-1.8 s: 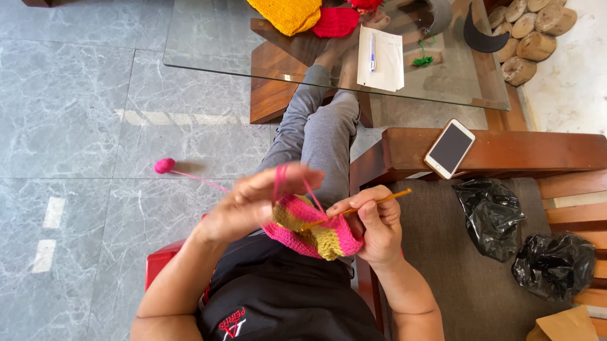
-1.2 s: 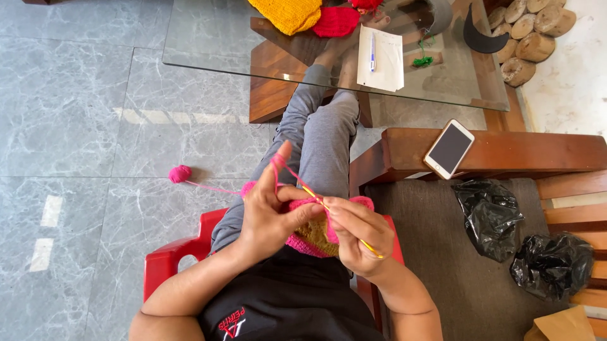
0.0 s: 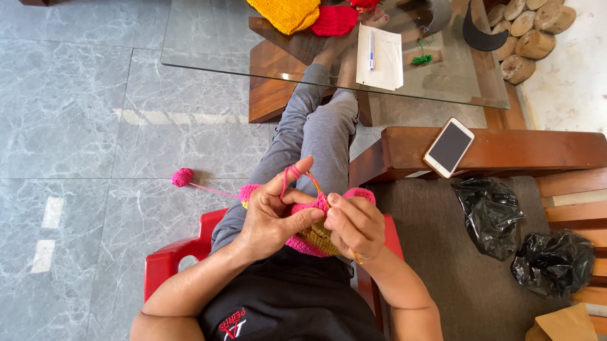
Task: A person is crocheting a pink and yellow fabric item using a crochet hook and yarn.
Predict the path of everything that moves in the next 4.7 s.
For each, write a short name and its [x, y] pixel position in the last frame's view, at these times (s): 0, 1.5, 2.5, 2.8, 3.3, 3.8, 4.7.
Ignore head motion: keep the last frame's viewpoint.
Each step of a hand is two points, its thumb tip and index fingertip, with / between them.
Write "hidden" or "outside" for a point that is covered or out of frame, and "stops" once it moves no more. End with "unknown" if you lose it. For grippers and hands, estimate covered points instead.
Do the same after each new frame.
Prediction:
orange crochet hook: [334, 216] [361, 227] [357, 200] [363, 204] [370, 186] [346, 212] [366, 220]
left hand: [321, 215]/[309, 158] [301, 217]/[303, 193] [309, 207]/[309, 194] [319, 200]/[320, 195] [273, 181]/[284, 189] [324, 213]/[311, 154] [311, 209]/[315, 177]
right hand: [329, 223]/[328, 217] [362, 232]/[349, 223] [362, 199]/[353, 197] [342, 204]/[332, 197] [360, 184]/[350, 187] [333, 201]/[329, 194] [342, 214]/[336, 209]

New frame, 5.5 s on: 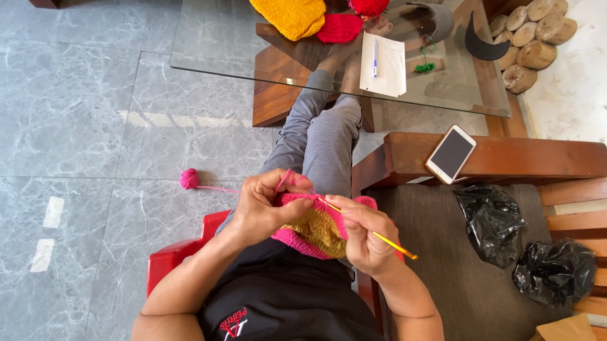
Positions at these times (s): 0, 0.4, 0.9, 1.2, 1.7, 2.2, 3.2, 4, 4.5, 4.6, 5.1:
orange crochet hook: [364, 227] [347, 210] [330, 215] [354, 224] [351, 216] [379, 199] [360, 224] [369, 227] [340, 226] [344, 226] [346, 207]
left hand: [311, 206]/[308, 186] [324, 215]/[304, 151] [323, 215]/[294, 150] [315, 214]/[303, 150] [317, 215]/[308, 158] [292, 177]/[291, 188] [314, 215]/[300, 144] [303, 215]/[312, 161] [317, 210]/[305, 156] [319, 212]/[309, 154] [313, 221]/[315, 162]
right hand: [345, 218]/[341, 212] [334, 208]/[331, 202] [323, 219]/[317, 212] [346, 228]/[336, 218] [347, 217]/[339, 211] [387, 197]/[373, 200] [354, 227]/[347, 219] [369, 229]/[357, 221] [337, 225]/[333, 218] [340, 226]/[337, 217] [351, 210]/[344, 205]

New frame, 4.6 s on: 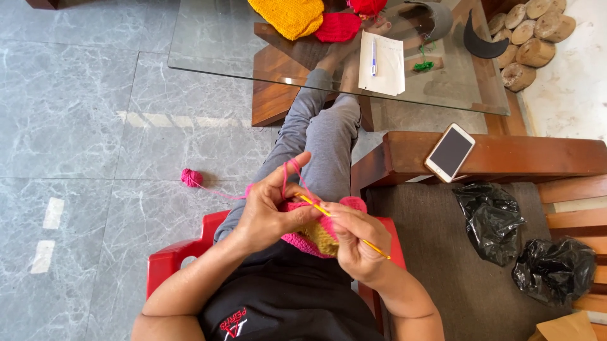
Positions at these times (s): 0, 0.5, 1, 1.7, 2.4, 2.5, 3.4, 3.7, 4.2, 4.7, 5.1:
orange crochet hook: [343, 225] [345, 206] [366, 208] [353, 233] [367, 202] [368, 202] [326, 211] [361, 227] [346, 215] [335, 216] [354, 228]
left hand: [318, 212]/[307, 153] [312, 221]/[313, 161] [308, 216]/[314, 171] [307, 206]/[307, 172] [311, 214]/[316, 195] [301, 192]/[304, 181] [322, 221]/[294, 151] [307, 211]/[299, 151] [320, 220]/[312, 161] [325, 218]/[305, 154] [309, 219]/[306, 156]
right hand: [339, 225]/[336, 217] [349, 209]/[343, 204] [369, 207]/[358, 207] [339, 234]/[338, 223] [374, 199]/[359, 201] [375, 198]/[362, 201] [325, 218]/[322, 218] [358, 232]/[352, 222] [344, 218]/[336, 211] [330, 218]/[326, 212] [348, 232]/[344, 222]

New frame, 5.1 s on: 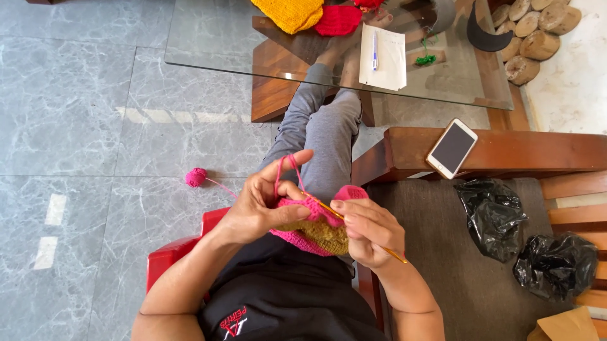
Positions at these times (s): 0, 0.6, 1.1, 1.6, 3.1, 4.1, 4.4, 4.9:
orange crochet hook: [355, 227] [359, 234] [361, 238] [364, 247] [369, 191] [373, 205] [375, 217] [343, 223]
left hand: [308, 217]/[305, 154] [317, 214]/[315, 163] [306, 211]/[309, 160] [312, 223]/[318, 168] [298, 182]/[277, 195] [312, 217]/[315, 167] [314, 215]/[316, 168] [312, 210]/[312, 166]
right hand: [348, 231]/[344, 221] [355, 241]/[351, 230] [358, 240]/[355, 231] [360, 246]/[359, 240] [372, 186]/[365, 191] [389, 203]/[374, 201] [373, 216]/[364, 211] [336, 230]/[333, 218]

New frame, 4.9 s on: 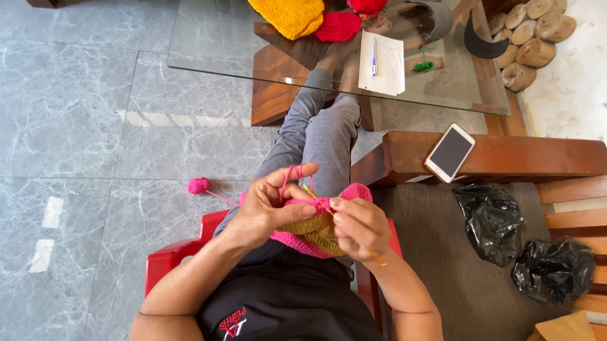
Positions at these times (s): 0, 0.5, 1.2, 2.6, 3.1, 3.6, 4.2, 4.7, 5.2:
orange crochet hook: [342, 224] [352, 213] [365, 202] [329, 216] [334, 213] [362, 226] [359, 203] [358, 207] [334, 215]
small pink yarn ball: [198, 186] [198, 186] [204, 186] [195, 172] stops
left hand: [313, 210]/[312, 167] [318, 220]/[318, 196] [297, 228]/[315, 167] [319, 207]/[306, 157] [321, 207]/[307, 156] [310, 207]/[307, 165] [311, 206]/[314, 190] [322, 236]/[300, 146] [318, 221]/[302, 154]
right hand: [336, 231]/[333, 218] [352, 214]/[342, 208] [375, 197]/[361, 199] [323, 216]/[320, 208] [327, 215]/[325, 202] [358, 228]/[346, 216] [369, 200]/[355, 201] [370, 208]/[358, 205] [329, 220]/[326, 215]

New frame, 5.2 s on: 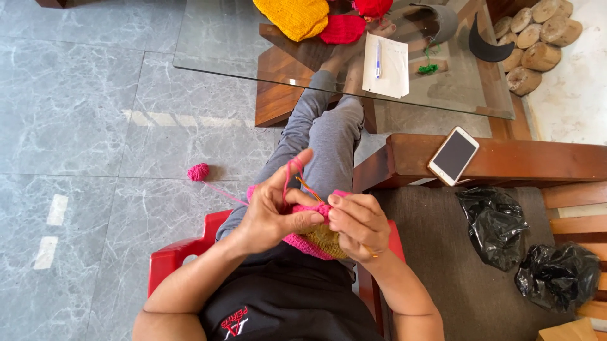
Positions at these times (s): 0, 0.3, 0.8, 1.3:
orange crochet hook: [337, 216] [364, 231] [370, 236] [359, 208]
left hand: [321, 222]/[306, 155] [310, 215]/[313, 162] [312, 226]/[322, 178] [320, 206]/[323, 187]
right hand: [331, 221]/[329, 215] [358, 234]/[355, 224] [370, 242]/[362, 231] [354, 205]/[348, 201]

